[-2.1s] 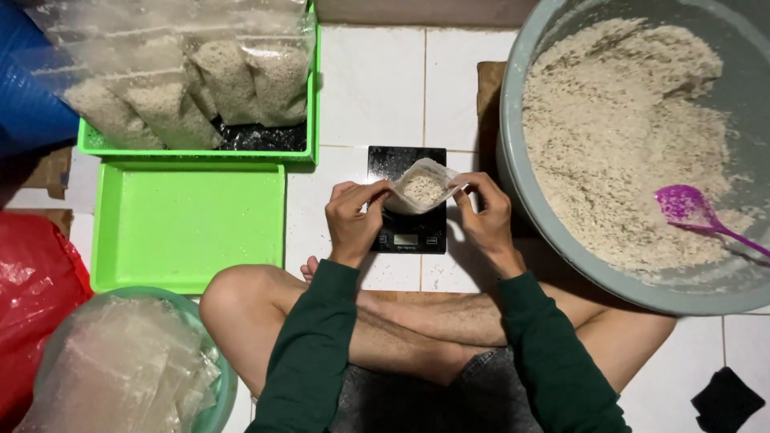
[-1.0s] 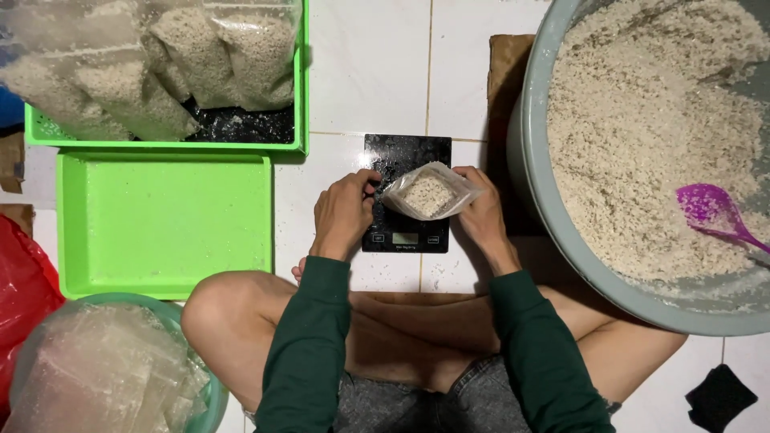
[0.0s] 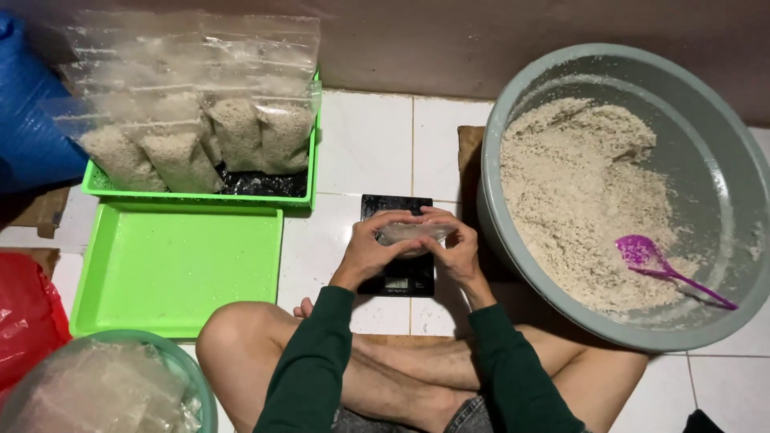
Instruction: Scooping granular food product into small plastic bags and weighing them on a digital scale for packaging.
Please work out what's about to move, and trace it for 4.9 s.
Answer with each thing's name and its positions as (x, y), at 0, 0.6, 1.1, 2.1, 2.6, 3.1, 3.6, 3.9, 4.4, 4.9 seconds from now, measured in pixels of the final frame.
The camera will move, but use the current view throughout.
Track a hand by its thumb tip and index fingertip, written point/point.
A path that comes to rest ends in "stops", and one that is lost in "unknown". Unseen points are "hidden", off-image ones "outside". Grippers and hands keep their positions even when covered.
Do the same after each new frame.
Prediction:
left hand: (421, 250)/(415, 223) (404, 233)/(400, 222) (402, 234)/(400, 225) (388, 225)/(385, 220) (390, 221)/(392, 218) (398, 225)/(397, 223) (404, 230)/(401, 227) stops

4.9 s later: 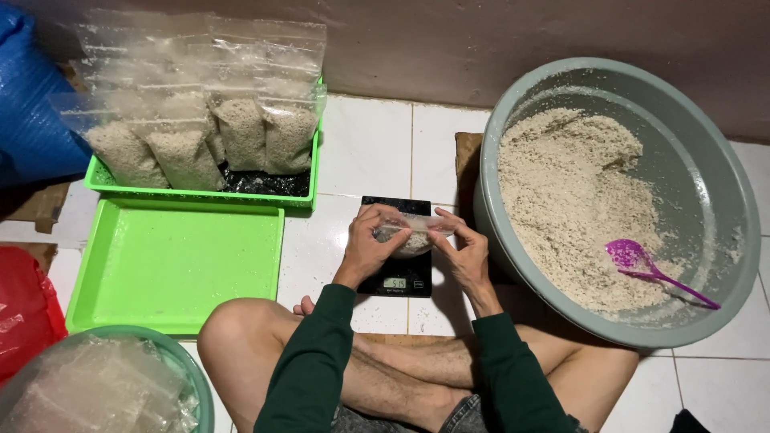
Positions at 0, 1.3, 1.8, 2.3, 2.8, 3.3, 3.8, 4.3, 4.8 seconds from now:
filled clear zip bag of grains: (411, 236) (409, 239) (409, 239) (406, 239) (390, 244) (352, 247) (235, 147) (239, 151) (248, 161)
left hand: (409, 232)/(406, 226) (411, 239)/(405, 232) (413, 241)/(409, 233) (407, 238)/(404, 230) (411, 275)/(354, 221) (379, 273)/(320, 237) (258, 176)/(185, 149) (261, 178)/(192, 152) (269, 197)/(224, 162)
right hand: (429, 234)/(432, 229) (432, 241)/(438, 236) (424, 239)/(426, 235) (422, 237)/(424, 233) (411, 244)/(415, 242) (368, 267)/(375, 249) (401, 327)/(403, 311) (392, 329)/(391, 316) (397, 331)/(396, 320)

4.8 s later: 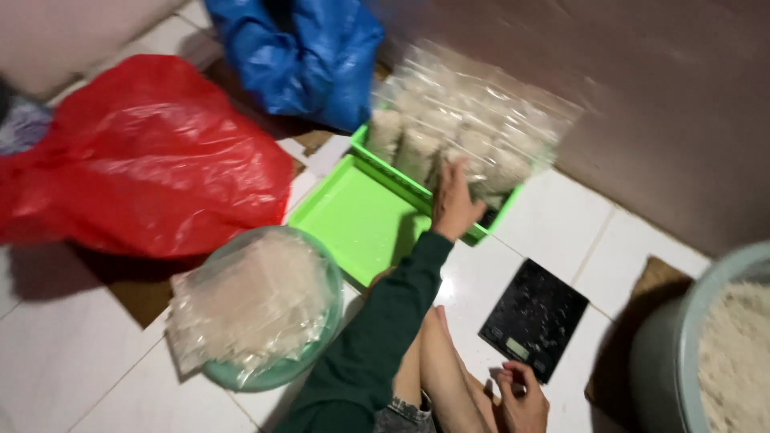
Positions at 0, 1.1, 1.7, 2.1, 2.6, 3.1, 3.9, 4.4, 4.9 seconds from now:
clear plastic zip pouch: hidden (260, 283) (435, 213) (581, 318) (585, 341) (581, 329) (600, 321) (623, 346) (607, 368)
left hand: (477, 201)/(467, 159) (261, 314)/(240, 241) (447, 275)/(444, 176) (585, 379)/(595, 281) (596, 403)/(602, 309) (604, 379)/(600, 282) (611, 367)/(610, 287) (590, 345)/(600, 332) (586, 400)/(626, 336)
right hand: (500, 378)/(504, 369) (488, 379)/(491, 376) (490, 385)/(488, 378) (554, 372)/(573, 345) (532, 383)/(598, 341) (537, 388)/(591, 342) (574, 343)/(625, 329) (654, 362)/(656, 346) (631, 350)/(629, 337)

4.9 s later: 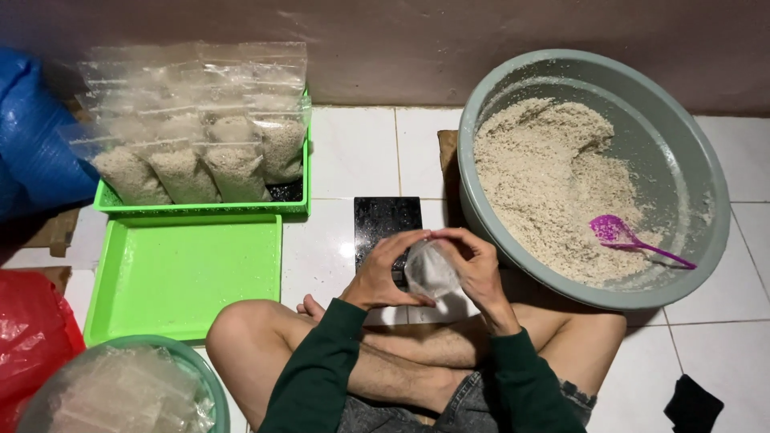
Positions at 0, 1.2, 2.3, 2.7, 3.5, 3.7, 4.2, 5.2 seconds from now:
clear plastic zip pouch: (432, 268) (436, 255) (433, 262) (427, 266) (440, 253) (437, 251) (418, 262) (561, 167)
left hand: (434, 305)/(429, 234) (392, 233)/(406, 234) (384, 229)/(395, 231) (384, 228)/(395, 232) (400, 243)/(405, 244) (398, 245)/(402, 235) (430, 290)/(422, 225) (591, 213)/(573, 109)
right hand: (438, 242)/(432, 232) (419, 290)/(453, 214) (436, 302)/(443, 229) (428, 308)/(429, 240) (432, 289)/(456, 224) (428, 280)/(449, 217) (415, 309)/(433, 222) (626, 190)/(620, 152)

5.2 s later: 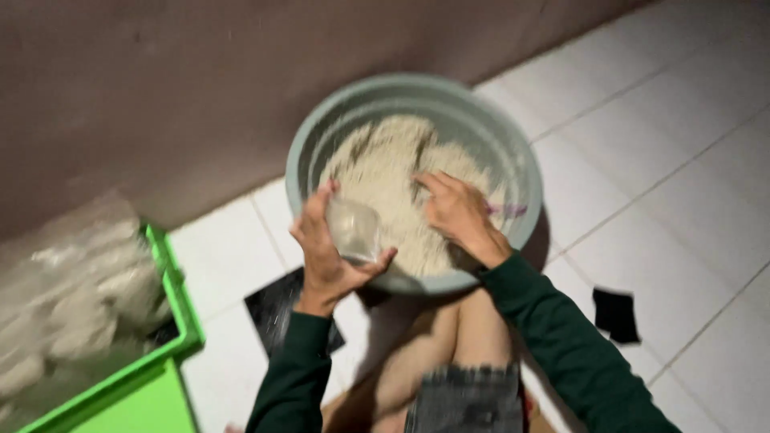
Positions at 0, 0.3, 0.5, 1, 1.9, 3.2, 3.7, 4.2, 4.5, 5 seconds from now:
clear plastic zip pouch: (354, 229) (377, 210) (374, 206) (388, 203) stops
magenta plastic scoop: (503, 210) (475, 212) (478, 210) (462, 186) (470, 180) (421, 187) (420, 191) (487, 200) (474, 210) (475, 201)
left hand: (400, 250)/(333, 183) (415, 234)/(360, 177) (413, 227)/(353, 174) (419, 229)/(364, 170) (409, 229)/(356, 175) (404, 225)/(361, 180) (404, 226)/(359, 181) (406, 229)/(362, 184) stops
right hand: (434, 203)/(413, 177) (493, 206)/(499, 199) (497, 186)/(499, 187) (468, 175)/(483, 186) (494, 183)/(498, 201) (437, 189)/(445, 184) (449, 189)/(456, 182) (499, 196)/(507, 206) (489, 203)/(500, 210) (496, 188)/(501, 201)

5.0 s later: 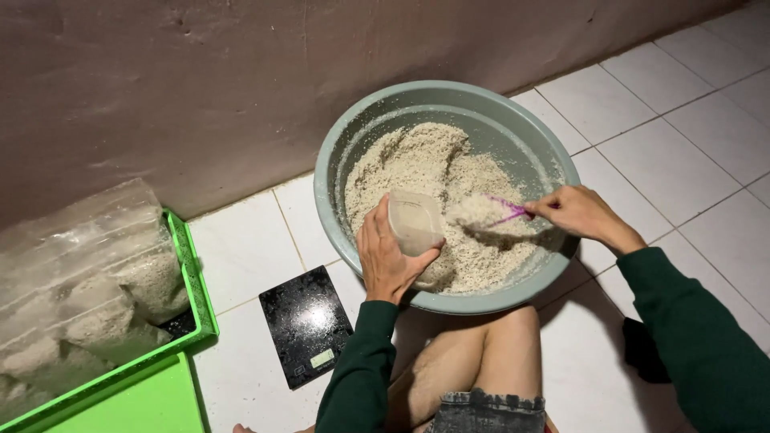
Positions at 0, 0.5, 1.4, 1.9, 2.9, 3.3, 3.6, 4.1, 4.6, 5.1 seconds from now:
magenta plastic scoop: (498, 212) (461, 187) (443, 195) (438, 200) (492, 211) (497, 220) (482, 183) (452, 190) (447, 193) (441, 196)
right hand: (533, 210)/(535, 222) (507, 197)/(500, 205) (481, 209)/(486, 206) (476, 215)/(484, 209) (512, 215)/(523, 215) (519, 220)/(523, 233) (526, 192)/(524, 205) (489, 201)/(486, 202) (483, 206)/(488, 205) (481, 207)/(489, 205)

